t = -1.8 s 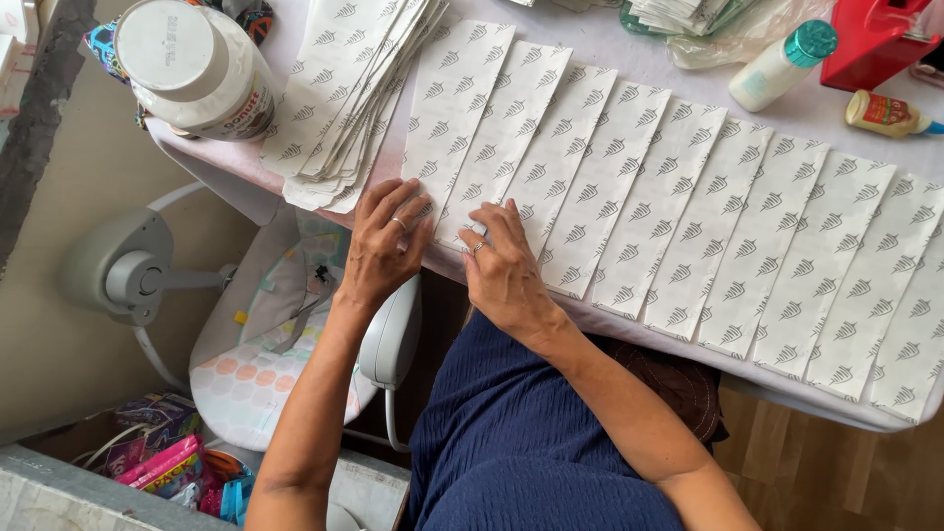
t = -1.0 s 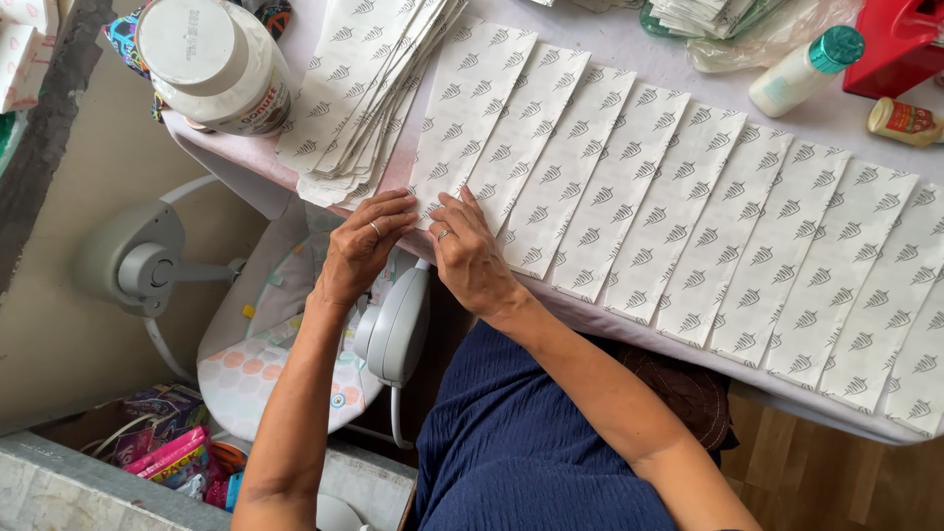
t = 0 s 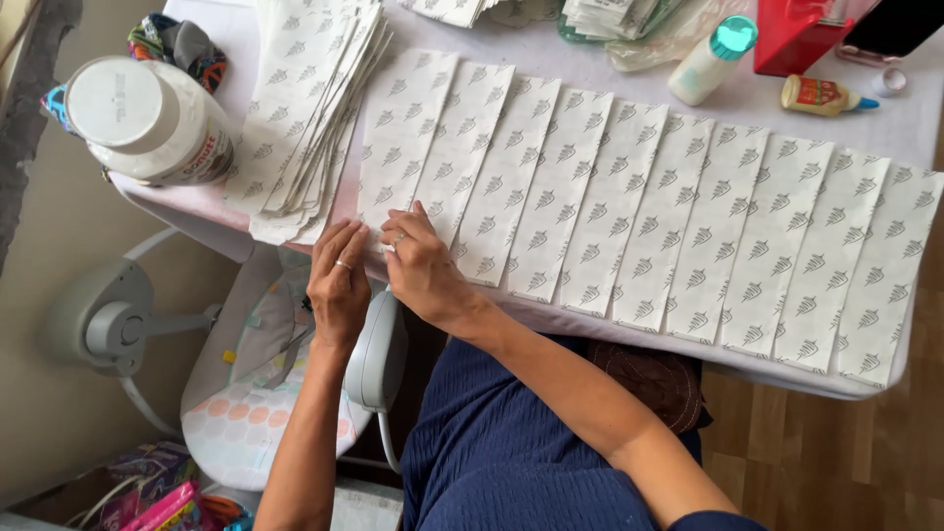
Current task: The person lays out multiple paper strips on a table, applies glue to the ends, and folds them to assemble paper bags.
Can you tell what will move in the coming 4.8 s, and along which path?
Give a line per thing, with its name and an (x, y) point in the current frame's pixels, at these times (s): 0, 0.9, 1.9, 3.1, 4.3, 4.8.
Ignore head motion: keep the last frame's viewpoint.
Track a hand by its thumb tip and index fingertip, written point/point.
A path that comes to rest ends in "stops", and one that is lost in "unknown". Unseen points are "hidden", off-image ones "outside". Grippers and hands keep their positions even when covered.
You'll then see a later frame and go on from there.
small glue bottle with blue nozzle: (820, 97) (815, 96) outside outside outside outside
left hand: (353, 242)/(368, 229) (353, 241)/(375, 231) (885, 362)/(870, 363) (842, 388)/(860, 358) (843, 351)/(858, 357) (863, 347)/(892, 350)
right hand: (382, 250)/(382, 242) (813, 86)/(824, 55) outside outside (940, 416)/outside outside

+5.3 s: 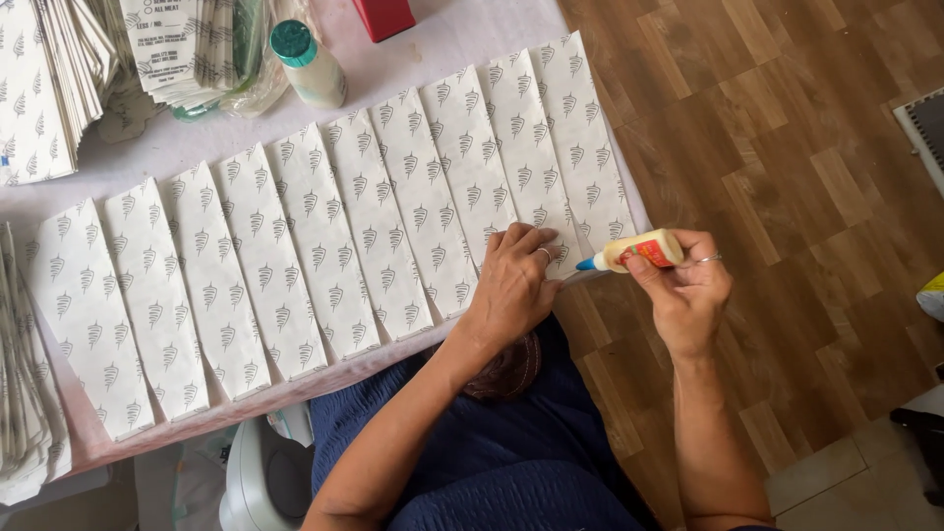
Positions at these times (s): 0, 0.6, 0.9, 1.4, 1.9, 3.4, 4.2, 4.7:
small glue bottle with blue nozzle: (639, 252) (645, 254) (600, 263) (642, 252) (555, 275) (515, 284) (497, 287) (537, 275)
left hand: (559, 286)/(553, 258) (558, 275)/(556, 258) (540, 258)/(557, 259) (510, 262)/(518, 258) (510, 311)/(502, 279) (457, 320)/(450, 301) (447, 305)/(450, 301) (406, 305)/(432, 299)
right hand: (636, 256)/(663, 239) (643, 260)/(669, 242) (598, 269)/(619, 252) (643, 254)/(668, 238) (546, 283)/(568, 266) (511, 291)/(531, 273) (492, 296)/(508, 277) (542, 279)/(560, 257)

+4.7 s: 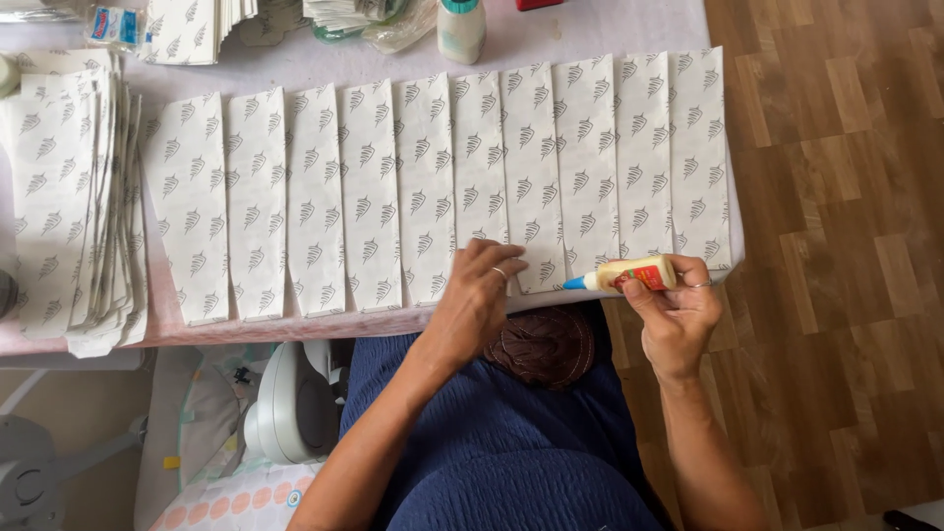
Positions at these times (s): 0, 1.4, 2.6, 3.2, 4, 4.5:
small glue bottle with blue nozzle: (631, 276) (531, 288) (451, 289) (474, 288) (439, 287) (392, 292)
left hand: (504, 271)/(528, 273) (478, 288)/(487, 284) (429, 323)/(427, 292) (419, 297)/(431, 293) (376, 311)/(372, 296) (374, 328)/(369, 300)
right hand: (636, 281)/(660, 265) (534, 296)/(549, 275) (455, 295)/(463, 277) (468, 296)/(481, 277) (434, 296)/(449, 275) (395, 297)/(407, 278)

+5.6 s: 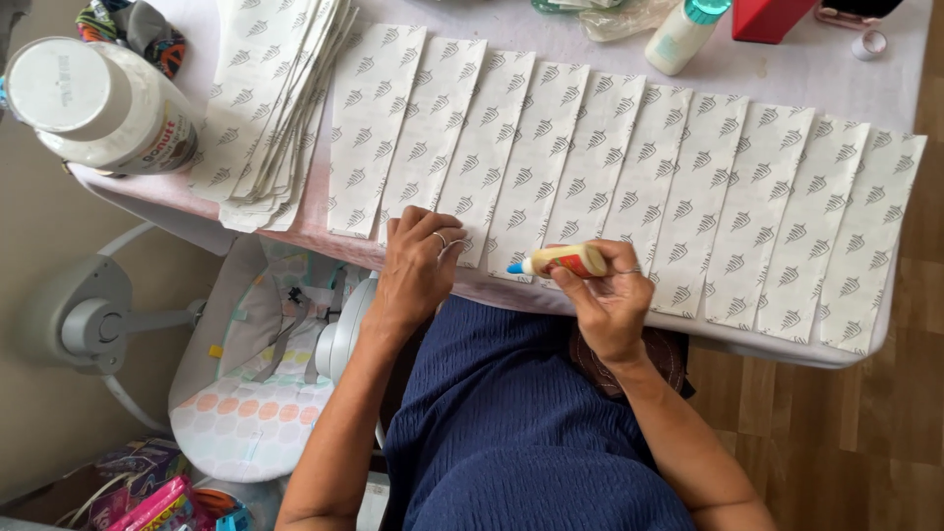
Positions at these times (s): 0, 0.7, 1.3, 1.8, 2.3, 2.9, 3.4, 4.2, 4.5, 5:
small glue bottle with blue nozzle: (565, 263) (484, 248) (477, 246) (492, 241) (408, 227) (428, 234) (447, 234) (366, 217) (336, 211) (372, 219)
left hand: (461, 243)/(464, 242) (446, 275)/(455, 250) (432, 248)/(453, 251) (396, 235)/(395, 231) (379, 267)/(392, 239) (386, 251)/(391, 234) (361, 236)/(383, 234) (327, 239)/(330, 211) (321, 255)/(332, 210) (332, 238)/(331, 207)
right hand: (556, 265)/(579, 249) (483, 254)/(497, 240) (475, 252)/(493, 237) (483, 246)/(501, 230) (403, 235)/(417, 218) (423, 240)/(440, 224) (440, 240)/(453, 225) (358, 225)/(372, 208) (326, 220)/(340, 203) (363, 226)/(378, 209)

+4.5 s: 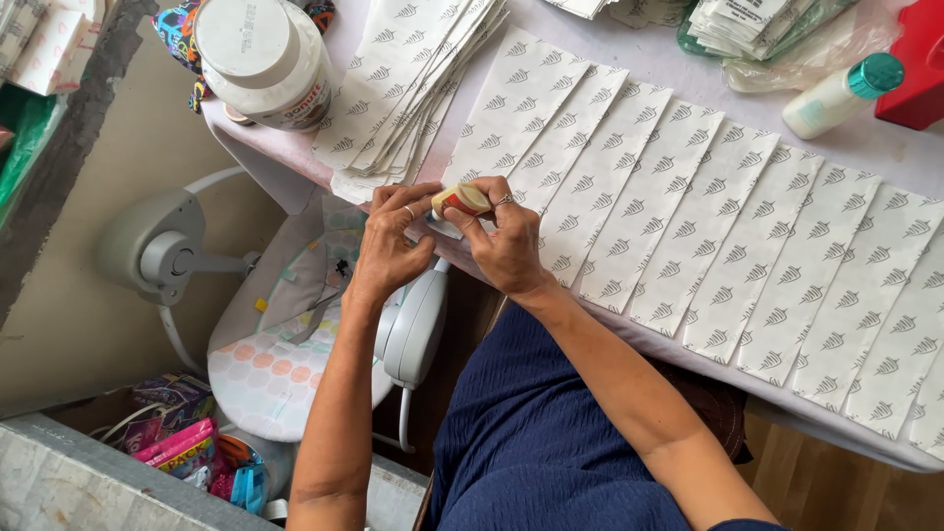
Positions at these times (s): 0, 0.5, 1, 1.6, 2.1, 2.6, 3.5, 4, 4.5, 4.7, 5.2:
small glue bottle with blue nozzle: (460, 202) (493, 217) (466, 206) (758, 187) (911, 140) stops
white printed paper bag strip: (932, 406) (932, 406) (932, 406) (932, 406) (932, 406) (932, 406) outside outside outside outside outside
left hand: (425, 239)/(448, 199) (438, 226)/(446, 196) (421, 219)/(444, 196) (658, 294)/(683, 295) unknown
right hand: (450, 209)/(468, 195) (484, 222)/(503, 209) (459, 214)/(476, 198) (771, 173)/(799, 152) (916, 145)/(922, 119) outside outside outside outside outside outside

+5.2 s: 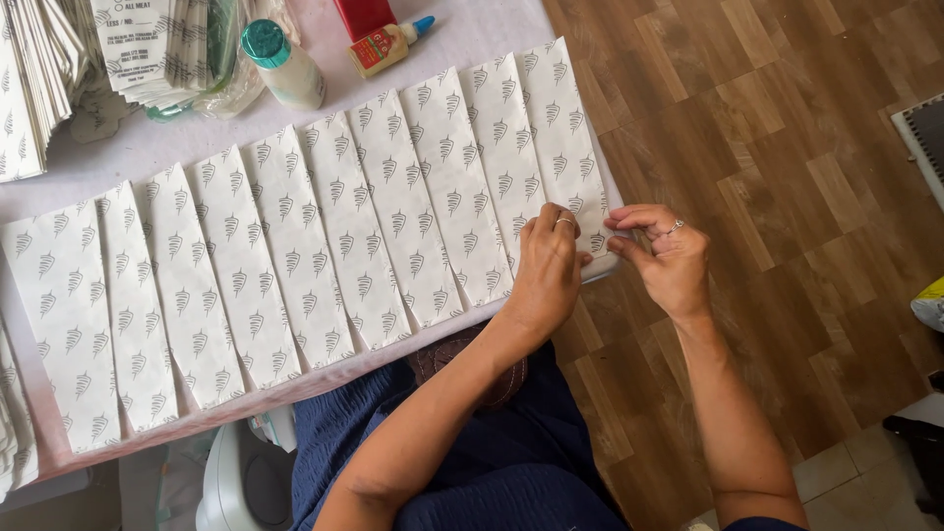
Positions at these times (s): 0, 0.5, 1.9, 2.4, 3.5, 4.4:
left hand: (587, 258)/(576, 243) (577, 261)/(578, 247) (512, 282)/(540, 257) (538, 294)/(532, 288) (531, 280)/(526, 275) (486, 307)/(485, 291)
right hand: (605, 240)/(616, 226) (600, 240)/(611, 224) (573, 268)/(565, 256) (560, 280)/(556, 274) (552, 259)/(561, 259) (525, 285)/(517, 272)

